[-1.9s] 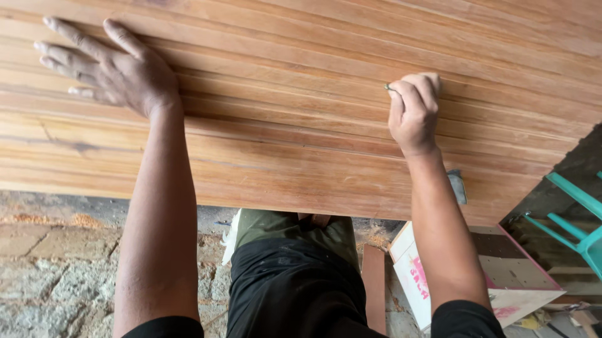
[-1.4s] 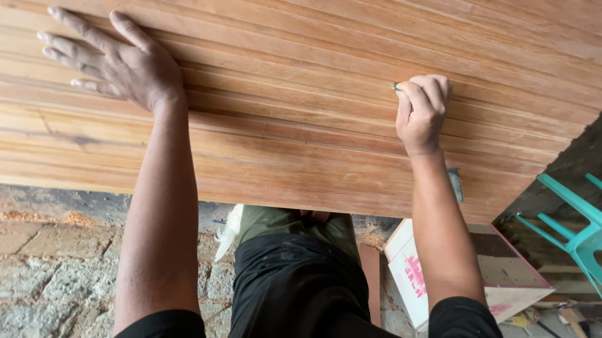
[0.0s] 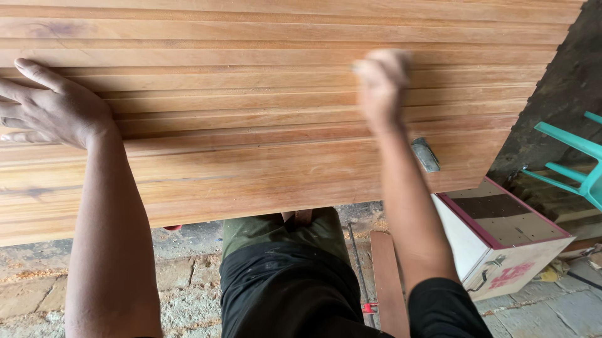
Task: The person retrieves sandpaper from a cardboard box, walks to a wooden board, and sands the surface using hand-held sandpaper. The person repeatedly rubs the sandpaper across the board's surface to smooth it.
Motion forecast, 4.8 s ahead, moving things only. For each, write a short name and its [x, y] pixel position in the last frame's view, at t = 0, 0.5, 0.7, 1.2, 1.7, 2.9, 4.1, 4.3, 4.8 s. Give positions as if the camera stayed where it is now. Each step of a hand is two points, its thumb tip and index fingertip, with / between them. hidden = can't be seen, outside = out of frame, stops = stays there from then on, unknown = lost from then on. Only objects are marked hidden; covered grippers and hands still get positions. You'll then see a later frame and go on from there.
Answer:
folded dark gray sandpaper: hidden [361, 67] [355, 67] [342, 69] [330, 70] [399, 65] [319, 68] [281, 67] [259, 69]
left hand: [21, 66]/outside [25, 65]/outside [27, 63]/outside [50, 57]/outside [21, 70]/outside [29, 71]/[37, 74] [33, 71]/outside [39, 67]/outside [43, 61]/outside
right hand: [357, 62]/[353, 69] [355, 66]/[354, 68] [310, 71]/[308, 74] [294, 72]/[289, 75] [336, 66]/[334, 72] [407, 65]/[403, 63] [315, 62]/[313, 65] [285, 60]/[284, 66] [260, 64]/[257, 70]

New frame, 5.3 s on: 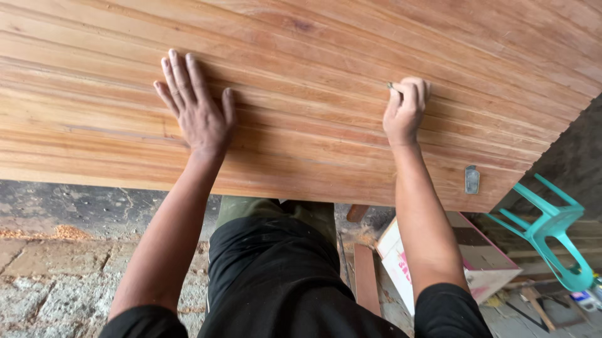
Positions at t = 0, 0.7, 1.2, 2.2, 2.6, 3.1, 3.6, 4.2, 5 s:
folded dark gray sandpaper: [390, 85] [392, 85] [393, 85] [353, 75] [337, 71] [341, 68] [377, 82] [405, 89] [330, 130]
left hand: [235, 84]/[195, 50] [239, 88]/[202, 53] [237, 87]/[200, 52] [238, 86]/[201, 51] [238, 85]/[201, 51] [238, 86]/[202, 51] [236, 86]/[200, 51] [233, 85]/[197, 51] [323, 134]/[315, 127]
right hand: [390, 84]/[390, 86] [356, 76]/[353, 80] [383, 85]/[381, 87] [333, 67]/[331, 72] [335, 66]/[333, 71] [341, 63]/[340, 66] [371, 76]/[369, 77] [402, 88]/[398, 89] [330, 118]/[323, 118]

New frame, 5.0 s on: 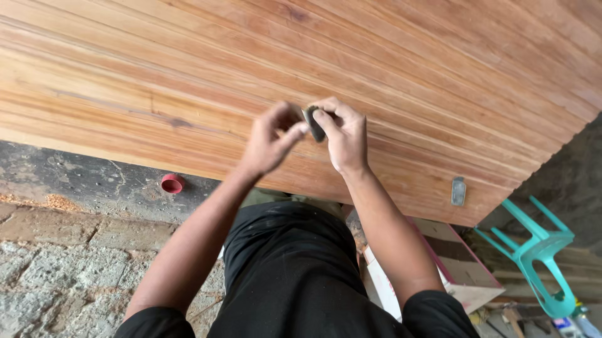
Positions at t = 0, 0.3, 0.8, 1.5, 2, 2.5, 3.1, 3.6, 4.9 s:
folded dark gray sandpaper: [315, 123] [320, 133] [334, 137] [383, 82] [403, 66] [383, 86] [333, 68] [266, 43] [310, 58]
left hand: [307, 126]/[302, 119] [319, 128]/[311, 140] [331, 126]/[321, 140] [177, 22]/outside [176, 23]/outside [181, 22]/outside [190, 16]/outside [195, 10]/outside [187, 6]/outside
right hand: [316, 111]/[309, 110] [326, 143]/[322, 133] [336, 131]/[334, 128] [388, 83]/[388, 79] [406, 64]/[404, 65] [385, 82]/[386, 84] [343, 69]/[344, 73] [275, 37]/[274, 45] [317, 52]/[313, 58]

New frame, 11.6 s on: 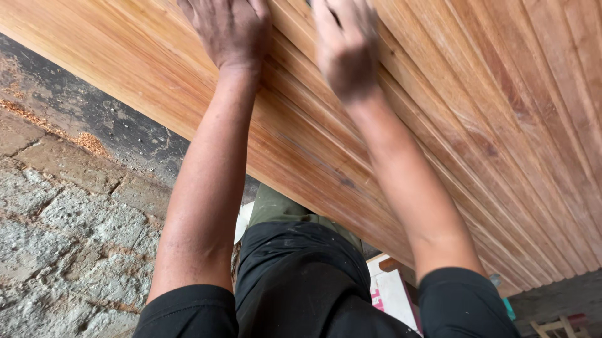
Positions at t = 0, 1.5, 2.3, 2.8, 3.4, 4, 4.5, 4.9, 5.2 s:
folded dark gray sandpaper: [309, 3] outside outside outside outside [386, 74] [384, 70] [372, 61] [326, 12]
right hand: [329, 19]/[326, 10] [326, 11]/[322, 5] [332, 3]/outside outside outside [388, 66]/[386, 63] [377, 58]/[376, 53] [364, 56]/[362, 53] [341, 40]/[344, 43]

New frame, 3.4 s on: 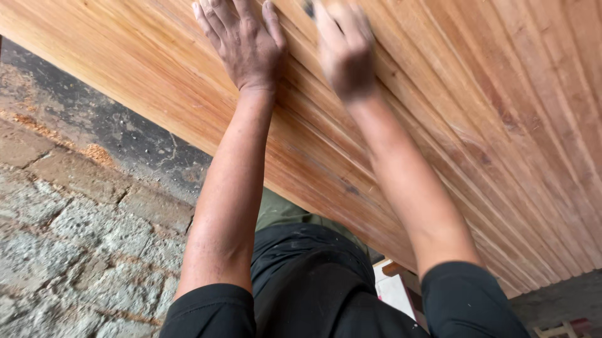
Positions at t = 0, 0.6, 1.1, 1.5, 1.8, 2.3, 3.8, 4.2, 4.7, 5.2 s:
folded dark gray sandpaper: [309, 8] [388, 92] [387, 90] [375, 82] [334, 39] [334, 40] [357, 61] [318, 21] [341, 43] hidden
right hand: [328, 24]/[325, 16] [390, 85]/[388, 83] [380, 79]/[380, 75] [368, 77]/[367, 75] [348, 63]/[350, 66] [345, 49]/[344, 51] [357, 59]/[357, 67] [340, 29]/[335, 37] [356, 55]/[356, 60] unknown

